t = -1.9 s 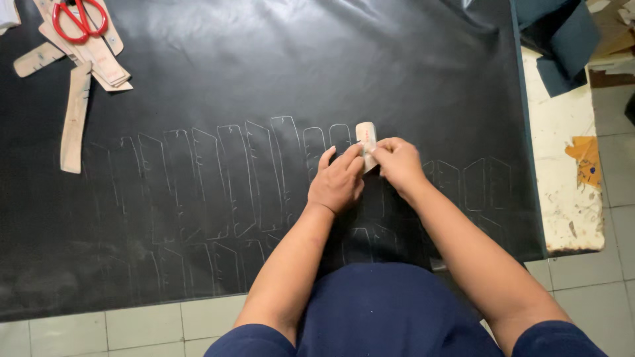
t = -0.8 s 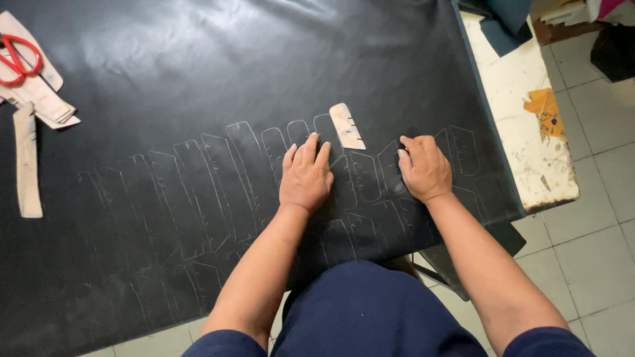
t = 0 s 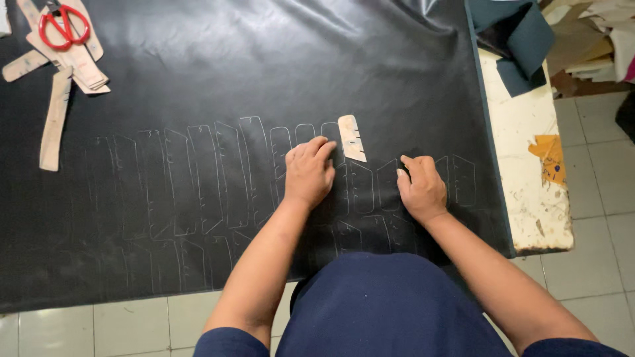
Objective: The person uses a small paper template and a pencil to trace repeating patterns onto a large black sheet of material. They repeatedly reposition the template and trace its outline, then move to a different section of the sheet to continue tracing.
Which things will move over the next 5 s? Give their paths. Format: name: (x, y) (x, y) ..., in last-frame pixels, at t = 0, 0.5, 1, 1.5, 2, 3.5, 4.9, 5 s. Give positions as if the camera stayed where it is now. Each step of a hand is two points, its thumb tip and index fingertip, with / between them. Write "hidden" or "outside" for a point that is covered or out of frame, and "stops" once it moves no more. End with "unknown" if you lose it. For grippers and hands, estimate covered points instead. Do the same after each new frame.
thin yellow pencil: hidden hidden hidden hidden (364, 131) (351, 121) (363, 166) (362, 167)
left hand: (331, 164)/(334, 143) (342, 148)/(352, 138) (336, 151)/(346, 139) (334, 147)/(344, 135) (359, 163)/(351, 142) (346, 164)/(347, 149) (328, 158)/(340, 156) (325, 160)/(339, 157)
right hand: (399, 171)/(401, 158) (375, 151)/(372, 139) (369, 152)/(366, 140) (366, 149)/(363, 135) (364, 133)/(360, 127) (349, 119)/(352, 118) (362, 167)/(362, 164) (362, 169)/(362, 165)

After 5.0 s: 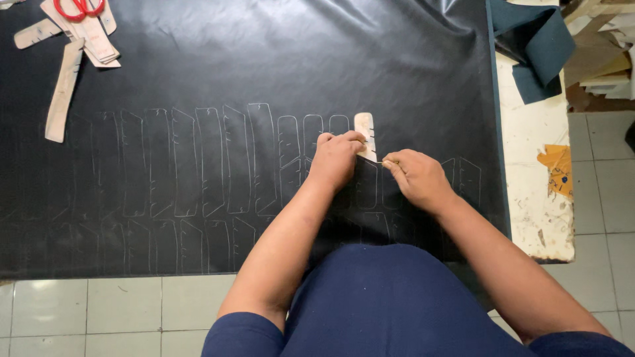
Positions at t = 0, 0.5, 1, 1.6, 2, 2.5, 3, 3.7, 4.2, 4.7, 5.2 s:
small notched paper template: (365, 137) (365, 135) (365, 135) (374, 141) (399, 142) (400, 143) (400, 144) (399, 142) stops
thin yellow pencil: (387, 163) (377, 147) (380, 135) (391, 163) (416, 149) (419, 156) (420, 156) (417, 156) (399, 147) (399, 144) (396, 129)
left hand: (349, 152)/(363, 151) (351, 151)/(363, 149) (350, 157)/(360, 148) (361, 141)/(358, 133) (380, 155)/(381, 140) (381, 158)/(390, 144) (391, 168)/(391, 146) (389, 170)/(398, 155) (407, 185)/(395, 163) (407, 182)/(389, 153) (406, 175)/(398, 157)
right hand: (387, 164)/(386, 161) (376, 148)/(376, 145) (380, 136)/(379, 135) (383, 168)/(380, 153) (407, 154)/(411, 149) (412, 157)/(410, 147) (410, 157)/(410, 147) (408, 158)/(407, 147) (395, 149)/(396, 149) (393, 144)/(397, 144) (393, 128)/(396, 128)

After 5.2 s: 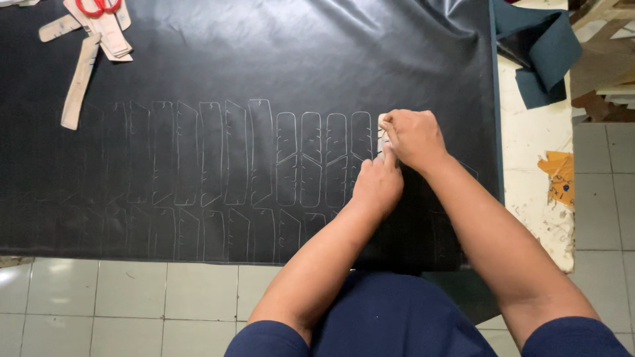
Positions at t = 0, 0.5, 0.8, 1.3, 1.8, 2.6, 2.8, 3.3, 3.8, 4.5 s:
small notched paper template: (385, 137) (386, 136) (386, 135) (389, 136) (389, 141) (388, 140) (387, 138) (389, 140) (423, 140) (420, 144)
thin yellow pencil: (385, 123) (385, 117) (383, 107) (402, 108) (409, 154) (411, 146) (402, 143) (406, 151) (440, 149) (439, 152)
left hand: (396, 171)/(389, 152) (390, 164)/(390, 161) (381, 157)/(386, 158) (378, 157)/(387, 157) (372, 160)/(384, 155) (374, 162)/(380, 152) (374, 160)/(379, 151) (381, 142)/(376, 129) (394, 163)/(405, 155) (398, 165)/(409, 157)
right hand: (382, 121)/(385, 122) (382, 115)/(387, 118) (379, 106)/(384, 108) (400, 105)/(401, 107) (407, 152)/(409, 151) (407, 144)/(406, 142) (397, 142)/(399, 141) (393, 155)/(397, 146) (428, 155)/(433, 148) (427, 156)/(428, 150)

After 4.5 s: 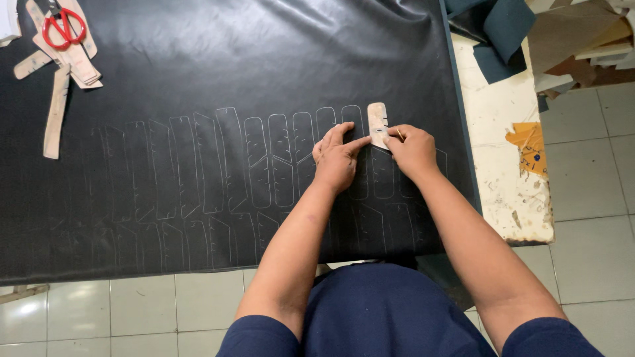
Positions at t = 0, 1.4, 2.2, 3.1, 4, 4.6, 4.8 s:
thin yellow pencil: (398, 132) (366, 114) (370, 94) (389, 112) (397, 146) (384, 146) (397, 134)
left hand: (358, 149)/(369, 140) (386, 165)/(374, 132) (384, 155)/(379, 135) (373, 154)/(379, 134) (359, 157)/(378, 144) (360, 146)/(375, 144) (360, 145)/(375, 142)
right hand: (387, 137)/(388, 131) (362, 113)/(365, 115) (365, 95)/(369, 95) (387, 112)/(388, 111) (395, 146)/(395, 145) (377, 147)/(377, 144) (393, 132)/(392, 132)

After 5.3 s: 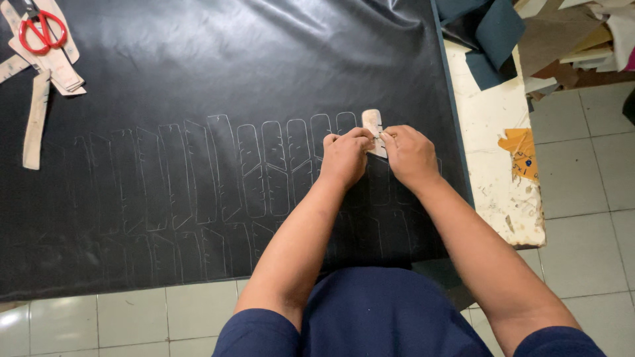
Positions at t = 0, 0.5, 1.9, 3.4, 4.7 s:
small notched paper template: (374, 133) (374, 133) (404, 134) (401, 133) (399, 131)
thin yellow pencil: (387, 135) (391, 144) (423, 143) (406, 137) (401, 123)
left hand: (359, 149)/(372, 147) (367, 145)/(368, 135) (384, 162)/(397, 148) (408, 185)/(406, 154) (406, 164)/(404, 155)
right hand: (382, 135)/(384, 134) (386, 146)/(384, 134) (415, 148)/(415, 139) (404, 140)/(404, 140) (399, 122)/(401, 121)

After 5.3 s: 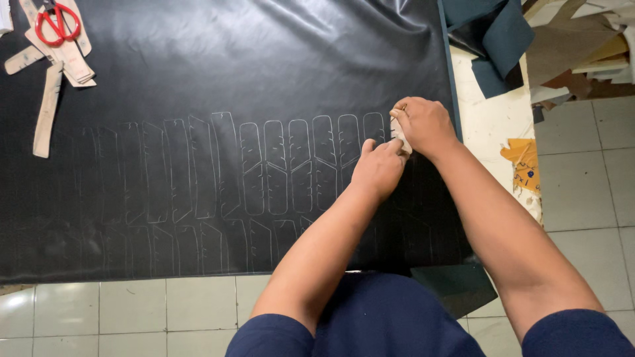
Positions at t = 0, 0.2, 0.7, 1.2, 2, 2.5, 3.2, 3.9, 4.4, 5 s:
small notched paper template: (399, 134) (400, 133) (402, 136) (402, 138) (399, 140) (406, 136) (429, 137) stops
thin yellow pencil: (397, 109) (400, 103) (419, 135) (412, 161) (417, 142) (417, 155) (456, 148) (450, 149) (455, 137) (428, 138)
left hand: (399, 162)/(402, 161) (395, 156)/(398, 160) (392, 157)/(400, 154) (390, 158)/(395, 156) (387, 164)/(391, 159) (397, 138)/(390, 130) (394, 168)/(407, 157) (402, 176)/(426, 152) (426, 179)/(429, 157) (429, 183)/(424, 150)
right hand: (393, 109)/(397, 111) (398, 103)/(400, 104) (419, 134)/(420, 133) (407, 162)/(408, 160) (416, 137)/(415, 139) (398, 162)/(411, 151) (439, 153)/(441, 154) (437, 152)/(439, 153) (446, 135)/(449, 138) (424, 140)/(425, 143)

